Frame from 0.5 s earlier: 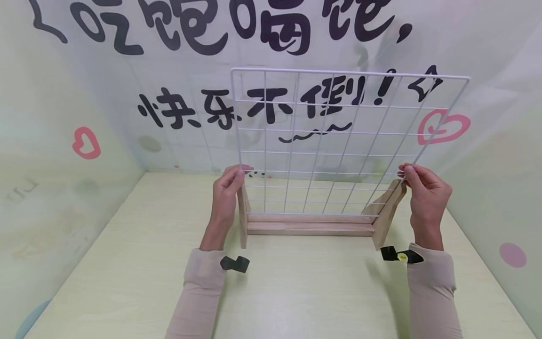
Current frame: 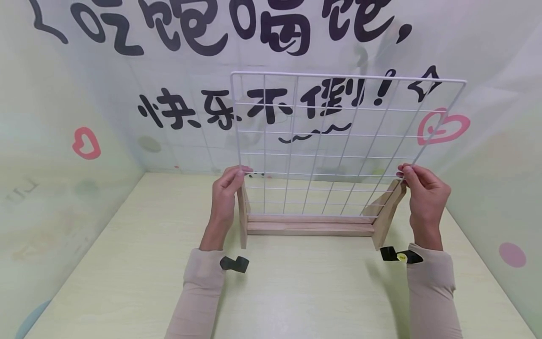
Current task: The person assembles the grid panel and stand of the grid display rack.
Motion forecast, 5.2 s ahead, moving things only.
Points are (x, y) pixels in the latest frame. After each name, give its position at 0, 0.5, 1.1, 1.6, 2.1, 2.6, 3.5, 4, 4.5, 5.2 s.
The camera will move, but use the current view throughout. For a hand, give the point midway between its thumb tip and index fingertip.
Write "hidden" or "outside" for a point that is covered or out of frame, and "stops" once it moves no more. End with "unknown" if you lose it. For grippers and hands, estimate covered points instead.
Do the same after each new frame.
white wire grid panel: (329, 153) (328, 154) (328, 156) (327, 158) (326, 158) (327, 160) (325, 163) stops

